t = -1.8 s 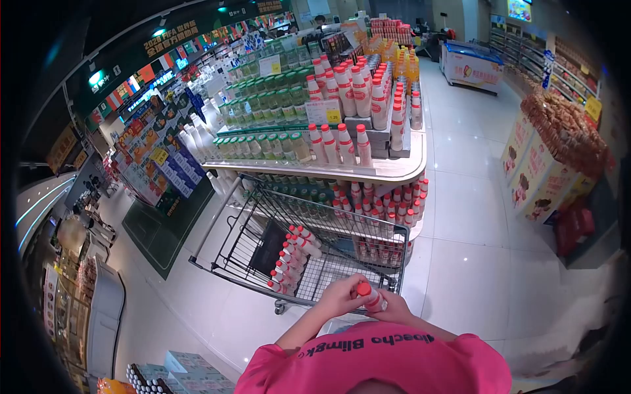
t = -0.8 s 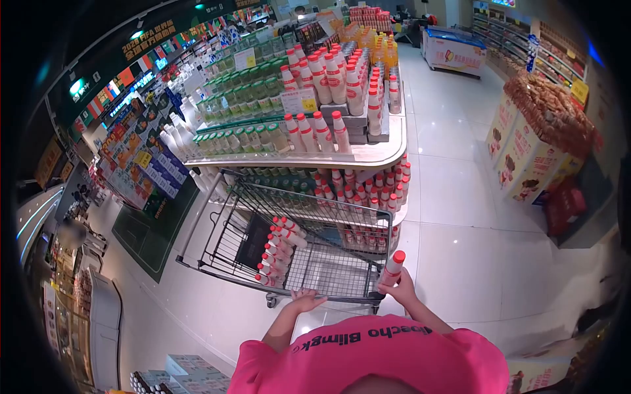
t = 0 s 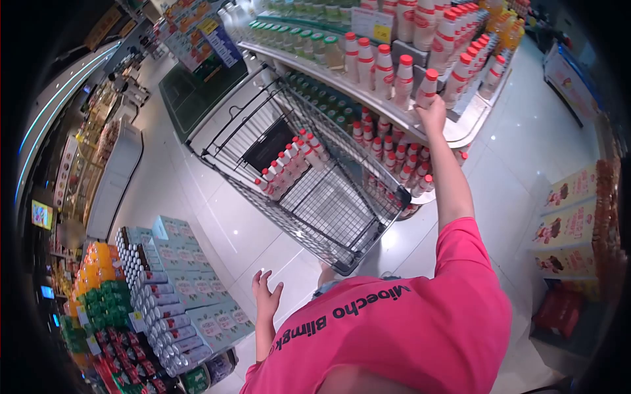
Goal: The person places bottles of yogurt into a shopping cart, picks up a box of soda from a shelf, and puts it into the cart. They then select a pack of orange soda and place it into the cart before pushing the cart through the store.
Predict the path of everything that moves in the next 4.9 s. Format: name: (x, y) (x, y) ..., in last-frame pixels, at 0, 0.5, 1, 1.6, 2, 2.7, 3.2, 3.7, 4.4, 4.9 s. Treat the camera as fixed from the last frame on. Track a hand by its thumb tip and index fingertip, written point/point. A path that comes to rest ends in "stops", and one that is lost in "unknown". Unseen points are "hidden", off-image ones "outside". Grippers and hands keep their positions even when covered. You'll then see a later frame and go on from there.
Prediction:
red-capped drink bottle: hidden hidden (309, 150) (350, 189) (455, 280) (499, 172) (448, 103) (442, 99) stops
left hand: (282, 286)/(270, 273) (286, 170)/(282, 156) (311, 148)/(306, 141) (340, 191)/(340, 179) (451, 286)/(458, 266) (371, 246)/(370, 235) (377, 244)/(378, 239) (368, 253)/(370, 245) (328, 164)/(315, 165) (315, 138)/(312, 137)
right hand: (416, 107)/(428, 98) (417, 105)/(443, 97) (354, 225)/(359, 219) (361, 233)/(375, 213) (432, 287)/(443, 264) (481, 182)/(496, 164) (440, 117)/(453, 102) (438, 120)/(447, 105) (441, 131)/(446, 121) (452, 140)/(456, 130)

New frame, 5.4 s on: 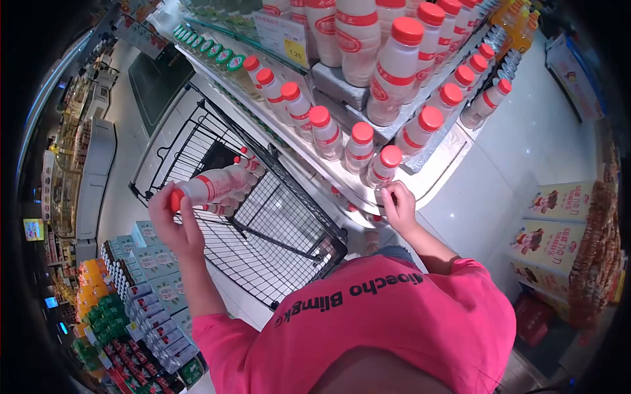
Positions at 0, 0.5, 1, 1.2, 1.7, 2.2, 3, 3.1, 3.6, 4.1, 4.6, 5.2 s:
red-capped drink bottle: (210, 187) (433, 202) (414, 178) (412, 175) (416, 181) stops
red-capped drink bottle: hidden hidden hidden hidden (218, 210) (218, 210) (217, 207) (217, 207) (198, 221) (304, 307) (475, 199) (437, 184)
red-capped drink bottle: hidden hidden hidden hidden (223, 201) (223, 201) (221, 202) (224, 203) (201, 216) (317, 285) (488, 192) (449, 139)
left hand: (186, 197)/(171, 184) (449, 206)/(453, 181) (436, 190)/(437, 152) (426, 218)/(436, 187) (293, 258)/(280, 249) (231, 220)/(215, 221) (216, 201)/(212, 199) (219, 203)/(215, 203) (200, 216)/(194, 218) (324, 326)/(297, 331) (538, 181)/(521, 187) (491, 165)/(479, 170)
right hand: (383, 192)/(387, 195) (428, 219)/(433, 195) (412, 200)/(418, 179) (411, 197)/(416, 179) (335, 257)/(331, 250) (311, 256)/(311, 254) (313, 255)/(315, 253) (315, 256)/(318, 254) (308, 261)/(310, 254) (343, 276)/(340, 235) (468, 208)/(476, 188) (441, 171)/(455, 148)

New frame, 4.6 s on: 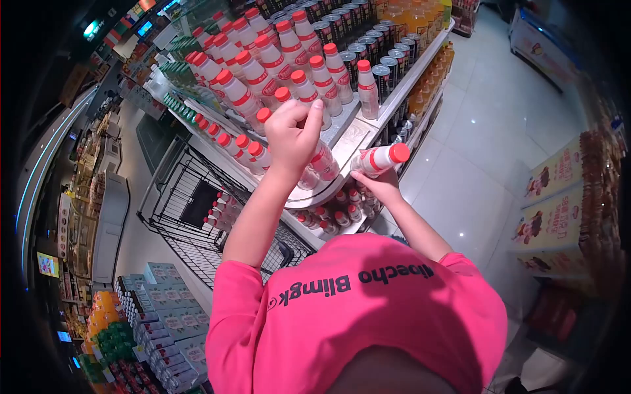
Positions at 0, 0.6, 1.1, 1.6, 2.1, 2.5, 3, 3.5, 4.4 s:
red-capped drink bottle: (380, 160) (336, 131) (332, 133) (332, 134) (325, 131) stops
red-capped drink bottle: (217, 225) (217, 225) (217, 225) (217, 225) (217, 225) (217, 225) (217, 225) (216, 220) (210, 262)
red-capped drink bottle: (221, 217) (221, 217) (221, 217) (221, 217) (221, 217) (221, 217) (221, 217) (219, 214) (204, 254)
left hand: (319, 106)/(313, 120) (329, 126)/(322, 134) (313, 163)/(317, 150) (317, 154)/(319, 146) (269, 230)/(266, 222) (256, 279)/(247, 274) (217, 231)/(204, 227) (215, 212)/(210, 211) (202, 255)/(196, 254)
right hand: (352, 176)/(363, 160) (334, 158)/(344, 136) (338, 160)/(348, 141) (341, 165)/(349, 142) (357, 170)/(366, 152) (283, 241)/(280, 240) (263, 243)/(264, 243) (265, 249)/(264, 248) (256, 261)/(254, 244)

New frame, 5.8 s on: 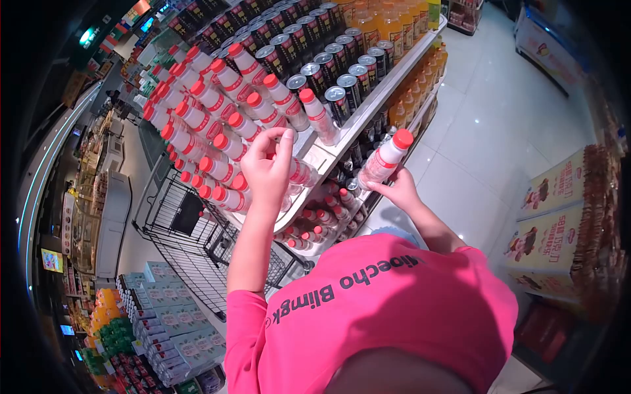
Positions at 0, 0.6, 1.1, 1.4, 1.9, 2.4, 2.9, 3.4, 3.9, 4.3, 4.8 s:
red-capped drink bottle: (296, 169) (304, 160) (297, 164) (296, 162) (280, 148) stops
red-capped drink bottle: (385, 160) (316, 141) (307, 140) (309, 141) (294, 129) stops
red-capped drink bottle: (211, 217) (211, 217) (211, 217) (211, 217) (211, 217) (211, 217) (211, 217) (211, 217) (205, 214) (204, 228) (205, 272)
left hand: (287, 133)/(285, 131) (302, 122)/(296, 119) (288, 162)/(282, 123) (281, 148)/(289, 113) (302, 218)/(303, 200) (276, 273)/(275, 270) (264, 296)/(262, 293) (206, 250)/(200, 246) (201, 209)/(197, 210) (198, 224)/(197, 224) (193, 270)/(187, 258)
right hand: (371, 185)/(376, 161) (326, 162)/(327, 137) (316, 161)/(322, 134) (323, 170)/(329, 154) (306, 175)/(315, 160) (306, 175)/(315, 161) (279, 245)/(272, 243) (219, 264)/(217, 262) (225, 262)/(221, 259) (226, 266)/(225, 263) (200, 280)/(195, 261)

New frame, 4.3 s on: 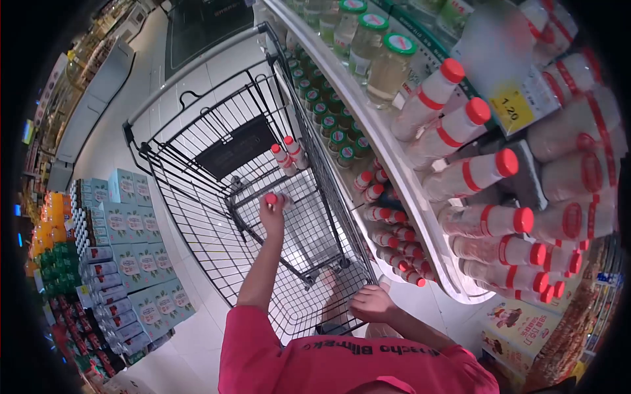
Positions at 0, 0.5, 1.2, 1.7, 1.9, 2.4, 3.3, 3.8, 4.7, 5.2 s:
red-capped drink bottle: (277, 201) (339, 324) (445, 327) (440, 334) (426, 342) (445, 351) (451, 342) (428, 336) (471, 330) (493, 290)
black wire shopping cart: (261, 197) (261, 197) (262, 217) (265, 218) (266, 218) (271, 225) (271, 229) (254, 228) (249, 214) (264, 222)
left hand: (280, 197)/(272, 194) (371, 356)/(367, 340) (372, 330)/(357, 313) (338, 333)/(329, 326) (324, 336)/(317, 329) (321, 337)/(308, 329) (316, 337)/(308, 330) (291, 334)/(287, 326) (273, 324)/(272, 319) (287, 335)/(281, 326)
right hand: (354, 309)/(356, 307) (354, 356)/(352, 328) (450, 355)/(464, 339) (442, 367)/(459, 348) (427, 378)/(444, 360) (444, 387)/(461, 370) (454, 374)/(468, 359) (426, 367)/(441, 353) (465, 355)/(487, 346) (494, 322)/(513, 312)

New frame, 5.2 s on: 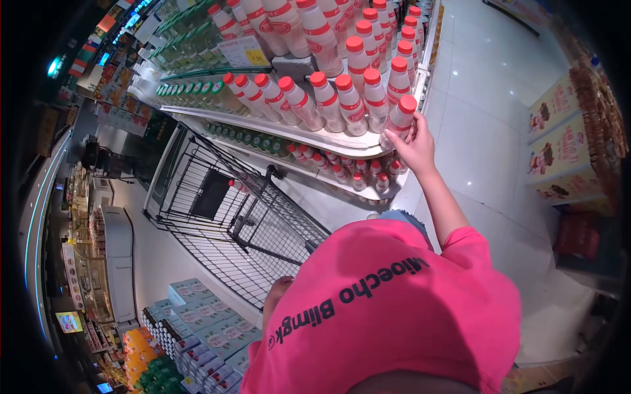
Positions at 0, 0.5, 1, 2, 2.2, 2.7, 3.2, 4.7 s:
red-capped drink bottle: (397, 122) (388, 124) (394, 135) (374, 120) (375, 121) stops
left hand: (295, 280)/(293, 279) (338, 145)/(314, 130) (360, 111)/(352, 110) (356, 137)/(347, 127) (359, 150)/(353, 143) (330, 130)/(317, 126) (327, 135)/(315, 122) (299, 126)/(286, 109)
right hand: (388, 135)/(408, 114) (378, 139)/(398, 115) (385, 148)/(407, 123) (372, 140)/(388, 116) (378, 148)/(390, 126) (378, 149)/(389, 130) stops

